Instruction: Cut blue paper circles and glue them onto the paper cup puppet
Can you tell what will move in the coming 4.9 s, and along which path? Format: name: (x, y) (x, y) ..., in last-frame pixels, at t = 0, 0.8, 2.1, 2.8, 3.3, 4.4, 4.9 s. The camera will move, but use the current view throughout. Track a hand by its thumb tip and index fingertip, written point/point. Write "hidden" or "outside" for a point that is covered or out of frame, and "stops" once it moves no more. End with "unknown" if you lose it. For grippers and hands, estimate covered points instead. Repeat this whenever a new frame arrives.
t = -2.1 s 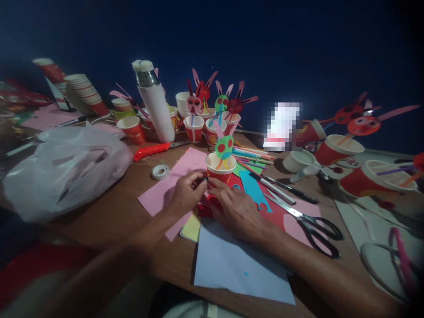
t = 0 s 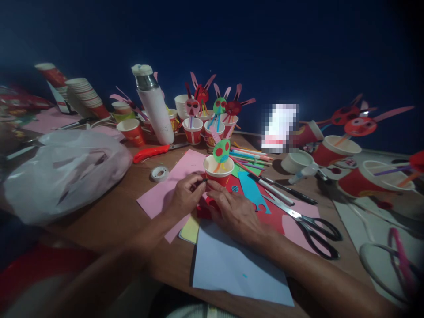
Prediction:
left hand: (206, 184)/(207, 186) (206, 188)/(206, 187) (194, 178)/(199, 178) (205, 197)/(211, 197) (226, 217)/(228, 224) (225, 227)/(232, 225) (222, 220)/(230, 219)
right hand: (215, 204)/(207, 192) (216, 204)/(208, 193) (215, 197)/(214, 201) (242, 230)/(239, 234) (242, 230)/(236, 233) (255, 224)/(247, 223) (289, 193)/(285, 191)

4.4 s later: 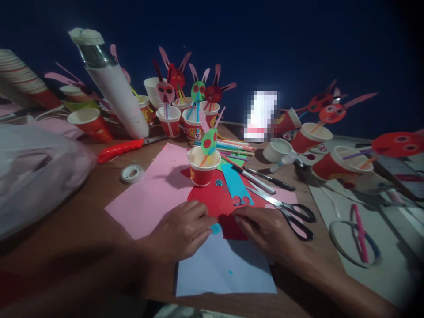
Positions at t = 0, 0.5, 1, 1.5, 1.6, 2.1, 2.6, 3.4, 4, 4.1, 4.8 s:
red paper cup with green bunny puppet: (203, 165) (203, 165) (203, 165) (203, 165) (203, 165) (203, 165) (203, 165) (203, 165) (205, 169) (206, 167) (170, 154)
white glue bottle: (284, 162) (284, 162) (284, 162) (284, 162) (284, 161) (291, 164) (220, 222) (241, 203) (221, 198) (220, 198) (226, 193)
small clear glue cap: hidden hidden hidden hidden hidden (277, 168) (204, 220) (227, 200) (208, 199) (207, 197) (214, 191)
left hand: (208, 228)/(217, 224) (205, 221)/(214, 219) (200, 214)/(208, 215) (197, 214)/(193, 224) (197, 214)/(194, 224) (200, 215)/(198, 224) (210, 232)/(213, 213) (173, 183)/(175, 176) (207, 184)/(203, 155) (207, 180)/(203, 153) (169, 161)/(167, 146)
right hand: (239, 220)/(231, 220) (271, 184)/(267, 183) (266, 183)/(262, 183) (283, 168)/(291, 164) (279, 168)/(287, 163) (281, 170)/(287, 169) (228, 231)/(221, 217) (244, 210)/(234, 196) (226, 204)/(218, 194) (224, 203)/(217, 193) (230, 199)/(221, 187)

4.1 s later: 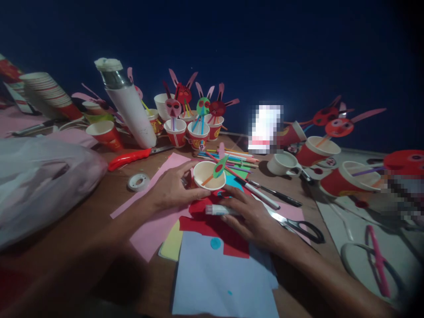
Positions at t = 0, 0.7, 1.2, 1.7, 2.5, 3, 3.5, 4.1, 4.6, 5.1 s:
red paper cup with green bunny puppet: (208, 178) (175, 164) (198, 171) (202, 171) (197, 172) stops
white glue bottle: (222, 210) (228, 205) (230, 204) (233, 202) (233, 216) (229, 217) (226, 214) (225, 216) (226, 215) (226, 221)
small clear glue cap: (209, 209) (215, 204) (217, 203) (220, 198) (212, 212) (211, 216) (207, 213) (207, 214) (205, 213) (205, 219)
left hand: (209, 193)/(205, 165) (173, 172)/(172, 157) (194, 182)/(199, 160) (187, 177)/(186, 155) (218, 229)/(216, 213) (215, 223)/(213, 218) (212, 218)/(208, 216) (212, 220)/(208, 219) (211, 220)/(206, 219) (212, 224)/(207, 224)
right hand: (226, 217)/(218, 206) (232, 213)/(223, 200) (233, 213)/(225, 199) (235, 211)/(228, 198) (240, 220)/(234, 212) (236, 224)/(229, 211) (240, 221)/(239, 215) (239, 221)/(235, 218) (239, 226)/(237, 220) (237, 228)/(235, 220)

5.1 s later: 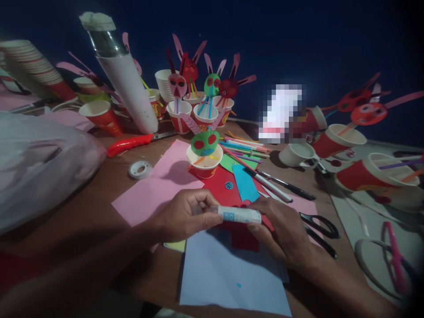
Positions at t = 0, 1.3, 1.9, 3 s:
white glue bottle: (239, 215) (236, 218) (235, 213) (234, 226)
left hand: (222, 217)/(216, 217) (221, 228)/(223, 216) (221, 221)/(221, 212) (223, 234)/(227, 219)
right hand: (251, 222)/(248, 214) (245, 200)/(254, 234) (251, 202)/(255, 229) (240, 204)/(249, 242)

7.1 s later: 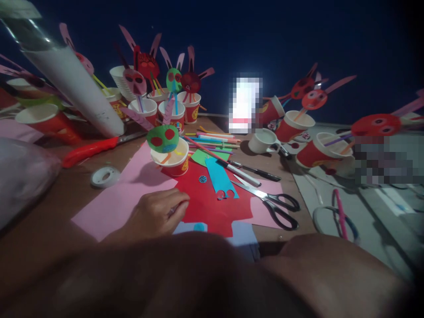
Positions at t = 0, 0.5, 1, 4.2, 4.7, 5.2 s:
small clear glue cap: hidden hidden (172, 279) (185, 202) stops
left hand: (183, 204)/(188, 203) (183, 204)/(188, 199) (180, 205)/(189, 191) unknown

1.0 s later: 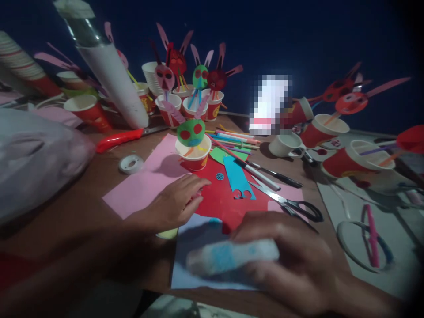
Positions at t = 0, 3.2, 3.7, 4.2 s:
small clear glue cap: (195, 263) (202, 195) stops

